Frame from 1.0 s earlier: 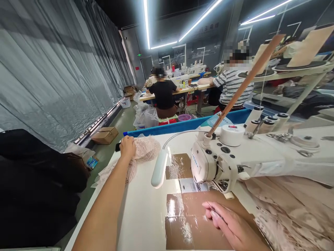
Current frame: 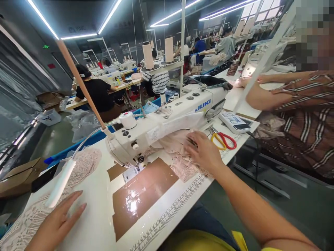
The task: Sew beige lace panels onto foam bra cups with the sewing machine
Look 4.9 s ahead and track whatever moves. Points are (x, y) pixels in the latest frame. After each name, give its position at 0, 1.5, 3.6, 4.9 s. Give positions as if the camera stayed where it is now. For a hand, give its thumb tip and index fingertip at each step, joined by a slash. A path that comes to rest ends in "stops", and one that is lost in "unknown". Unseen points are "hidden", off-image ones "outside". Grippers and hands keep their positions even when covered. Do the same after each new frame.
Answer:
beige lace-covered foam bra cup: hidden hidden (182, 174) (139, 246)
small black thread snips: (192, 142) hidden (161, 179) (161, 179)
right hand: (188, 146)/(187, 140) (194, 170)/(187, 159) (160, 215)/(154, 206) (139, 223)/(132, 202)

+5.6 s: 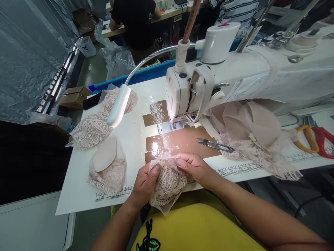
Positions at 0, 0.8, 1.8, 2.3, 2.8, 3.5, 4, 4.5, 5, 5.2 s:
beige lace-covered foam bra cup: (168, 183) (162, 162) (162, 193) (165, 191) (171, 187) (158, 142) (164, 145) (162, 137) (161, 133) (158, 132)
left hand: (160, 164)/(167, 171) (171, 182)/(171, 164) (158, 185)/(161, 175) (160, 175)/(161, 179) (168, 172)/(163, 177) (179, 141)/(177, 145) (176, 140)/(180, 136) (175, 135)/(178, 131) (173, 135)/(172, 130) (173, 135)/(171, 125)
right hand: (174, 161)/(180, 171) (181, 154)/(182, 159) (164, 177)/(167, 180) (166, 175)/(165, 173) (170, 173)/(174, 176) (186, 137)/(180, 142) (186, 138)/(178, 138) (184, 137)/(177, 134) stops

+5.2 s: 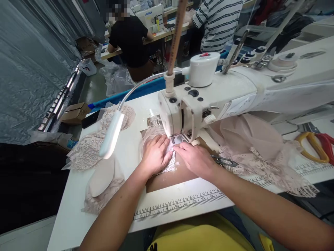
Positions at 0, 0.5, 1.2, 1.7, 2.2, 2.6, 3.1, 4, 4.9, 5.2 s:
beige lace-covered foam bra cup: (103, 183) (103, 183) (178, 185) (181, 185) (174, 203) (178, 211) (173, 205) (168, 206) (193, 176) (164, 185)
beige lace-covered foam bra cup: (157, 149) (130, 177) (113, 195) (95, 207) stops
left hand: (172, 151)/(170, 140) (130, 182)/(120, 164) (140, 195)/(143, 181) (146, 236)/(135, 194) outside/(163, 213) outside/(165, 224) (163, 246)/(163, 240) (154, 241)/(155, 228) outside (166, 246)/(163, 223)
right hand: (184, 152)/(175, 148) (183, 153)/(175, 149) (175, 217)/(162, 197) (193, 231)/(193, 230) (172, 228)/(177, 228) outside/(177, 242) (172, 238)/(160, 187) (174, 235)/(177, 231) (198, 195)/(199, 195) (177, 220)/(181, 224)

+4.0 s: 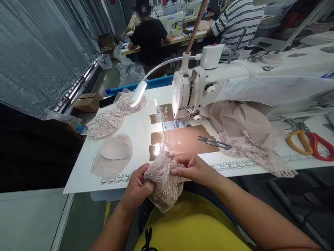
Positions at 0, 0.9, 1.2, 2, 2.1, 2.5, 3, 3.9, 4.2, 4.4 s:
beige lace-covered foam bra cup: (164, 181) (191, 156) (163, 163) (167, 188) (171, 189) (170, 179) (172, 180) (175, 178) (173, 181) (147, 158)
left hand: (155, 181)/(157, 175) (159, 188)/(151, 195) (165, 182)/(164, 171) (156, 191)/(155, 161) (162, 189)/(165, 172) (154, 173)/(156, 173) (166, 168)/(169, 169) (168, 160)/(169, 166) (165, 152)/(163, 160) (134, 134)/(133, 140)
right hand: (172, 172)/(175, 174) (195, 143)/(196, 148) (176, 161)/(179, 166) (168, 185)/(168, 186) (168, 182)/(167, 184) (170, 163)/(174, 169) (170, 160)/(177, 167) (172, 159)/(174, 161) (175, 151)/(174, 154) (187, 139)/(183, 140)

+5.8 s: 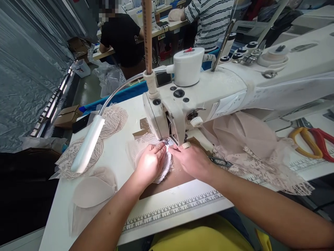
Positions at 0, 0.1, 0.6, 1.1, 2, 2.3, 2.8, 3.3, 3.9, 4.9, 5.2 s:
beige lace-covered foam bra cup: (156, 160) (156, 159) (151, 154) (149, 151) (161, 179) (163, 179) (159, 174) (150, 167) (151, 171) (148, 169) (148, 166)
left hand: (166, 154)/(169, 149) (166, 153)/(167, 149) (163, 151)/(166, 149) (154, 153)/(159, 144) (152, 154)/(149, 148) (166, 161)/(168, 152) (163, 157)/(167, 146) (167, 170)/(164, 174) (157, 168)/(157, 173) (165, 175)/(175, 172) (162, 172)/(171, 165)
right hand: (179, 154)/(170, 150) (179, 154)/(169, 149) (181, 155)/(169, 151) (178, 154)/(168, 151) (179, 155)/(172, 155) (177, 155)/(172, 155) (176, 153)/(171, 153) (180, 154)/(172, 155) (186, 177)/(175, 177) (185, 175)/(175, 171) (187, 172)/(178, 170)

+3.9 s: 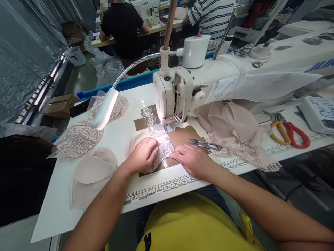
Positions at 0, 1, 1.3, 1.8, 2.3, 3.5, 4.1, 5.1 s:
beige lace-covered foam bra cup: (151, 151) (149, 150) (148, 148) (149, 148) (147, 138) (143, 131) (142, 131) (154, 152)
left hand: (158, 147)/(157, 152) (165, 155)/(173, 153) (162, 152)/(170, 148) (160, 150)/(168, 141) (156, 140)/(166, 133) (157, 135)/(166, 130) (155, 134)/(163, 129) (165, 145)/(168, 137)
right hand: (183, 158)/(172, 158) (182, 155)/(173, 153) (183, 154)/(175, 153) (183, 152)/(176, 154) (177, 143)/(171, 143) (176, 138)/(167, 135) (175, 138)/(167, 135) (174, 138)/(169, 138)

